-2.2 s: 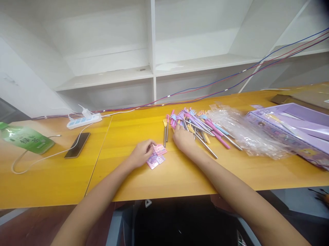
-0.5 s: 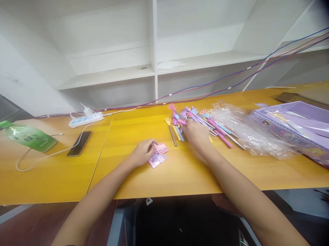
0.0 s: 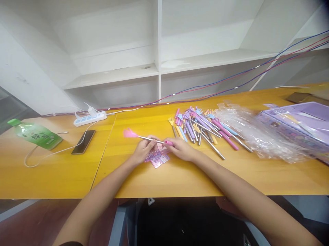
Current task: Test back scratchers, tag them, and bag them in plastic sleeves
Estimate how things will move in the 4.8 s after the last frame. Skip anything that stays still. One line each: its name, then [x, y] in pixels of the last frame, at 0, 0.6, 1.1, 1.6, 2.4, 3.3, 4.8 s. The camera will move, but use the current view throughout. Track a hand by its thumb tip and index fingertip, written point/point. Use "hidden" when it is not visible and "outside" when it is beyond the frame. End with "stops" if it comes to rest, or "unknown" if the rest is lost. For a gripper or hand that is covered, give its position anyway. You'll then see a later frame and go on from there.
pink telescopic back scratcher: [148, 139] [154, 134] [171, 145] [175, 133] [173, 136] [167, 132] [160, 144]
left hand: [156, 140]/[159, 142] [156, 141]/[157, 151] [164, 147]/[166, 154] [159, 143]/[162, 143] [157, 144]/[156, 144] [153, 140]/[153, 138] [156, 144]/[155, 140]
right hand: [164, 144]/[166, 149] [158, 146]/[159, 154] [168, 135]/[173, 145] [185, 120]/[187, 132] unknown

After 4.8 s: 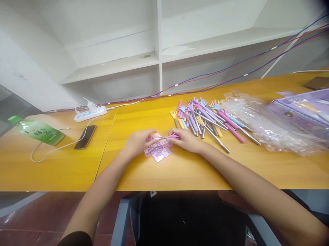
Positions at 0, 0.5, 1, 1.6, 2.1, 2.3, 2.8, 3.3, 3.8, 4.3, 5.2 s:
pink telescopic back scratcher: [161, 138] [157, 130] [183, 131] [188, 130] [165, 147] [162, 150] [182, 136] [191, 141] [167, 130] [166, 121] [180, 107]
left hand: [156, 139]/[156, 134] [133, 132]/[135, 133] [118, 138]/[117, 138] [117, 136]/[119, 135] [162, 150]/[161, 150] [158, 153]/[156, 151] [114, 139]/[115, 143] [113, 144]/[112, 147] [144, 136]/[145, 139] [154, 134]/[155, 131] [163, 144]/[163, 148]
right hand: [167, 139]/[170, 139] [192, 130]/[195, 133] [266, 127]/[260, 128] [257, 118]/[267, 128] [174, 141]/[178, 144] [171, 146]/[174, 150] [256, 128]/[260, 138] [275, 130]/[292, 139] [198, 122]/[195, 124] [178, 121]/[180, 116] [180, 113]/[175, 117]

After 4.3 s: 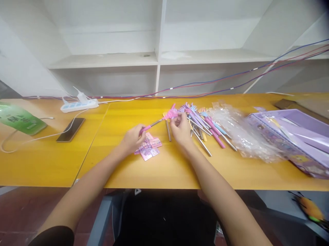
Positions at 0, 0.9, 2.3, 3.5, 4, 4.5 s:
pink telescopic back scratcher: [158, 122] [173, 110] [152, 124] [152, 123] [139, 121] [150, 122]
clear plastic sleeve: hidden hidden hidden hidden [147, 111] [155, 120]
left hand: [145, 133]/[147, 131] [152, 143]/[153, 147] [154, 142]/[149, 145] [154, 142]/[149, 145] [142, 128]/[146, 132] [151, 135]/[154, 137]
right hand: [170, 122]/[172, 118] [172, 115]/[167, 119] [218, 119]/[214, 119] unknown

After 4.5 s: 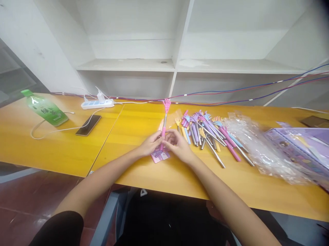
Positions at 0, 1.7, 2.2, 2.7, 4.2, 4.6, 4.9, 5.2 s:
pink telescopic back scratcher: [164, 124] [205, 116] [216, 111] hidden [170, 130] [170, 134] stops
clear plastic sleeve: [170, 123] [180, 128] [183, 128] [161, 122] [155, 130] [136, 128] stops
left hand: [165, 137]/[166, 139] [166, 151]/[169, 148] [165, 156]/[169, 156] [166, 136]/[167, 139] [166, 147]/[166, 123] [163, 152]/[165, 129] [163, 152]/[167, 135] [163, 150]/[165, 135]
right hand: [162, 142]/[163, 133] [186, 128]/[194, 111] [201, 121]/[227, 104] unknown

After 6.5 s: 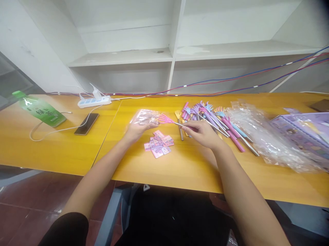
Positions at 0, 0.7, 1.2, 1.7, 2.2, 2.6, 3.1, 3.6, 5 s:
pink telescopic back scratcher: [181, 126] [177, 126] [174, 130] [172, 130] [171, 130] [166, 130] [163, 132] [153, 120] [150, 122]
clear plastic sleeve: hidden [139, 123] [140, 124] [140, 124] [141, 122] [143, 121] [148, 124] [133, 111] [148, 121]
right hand: [182, 127]/[181, 131] [179, 128]/[178, 134] [175, 131]/[174, 136] [174, 132]/[173, 136] [173, 133]/[176, 129] [168, 135]/[176, 134] [165, 137]/[172, 135] [171, 134]/[171, 129] [168, 136]/[164, 133]

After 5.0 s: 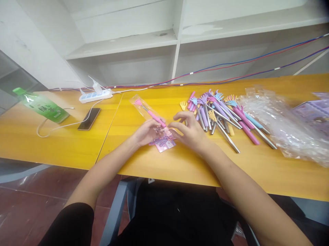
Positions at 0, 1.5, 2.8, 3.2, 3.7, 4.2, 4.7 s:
pink telescopic back scratcher: [152, 115] [157, 109] [163, 112] [168, 111] [172, 115] [171, 106] [163, 114]
clear plastic sleeve: [150, 114] [155, 106] [161, 110] [166, 108] [171, 109] [170, 100] [161, 111]
left hand: [162, 125]/[163, 123] [170, 127]/[172, 131] [173, 135]/[167, 144] [173, 135]/[164, 144] [172, 140]/[169, 147] [171, 137]/[167, 141] [170, 135]/[165, 138]
right hand: [172, 129]/[167, 127] [165, 134]/[169, 133] [169, 134]/[167, 143] [169, 135]/[167, 145] [168, 141]/[164, 148] [170, 137]/[175, 145] [168, 133]/[169, 135]

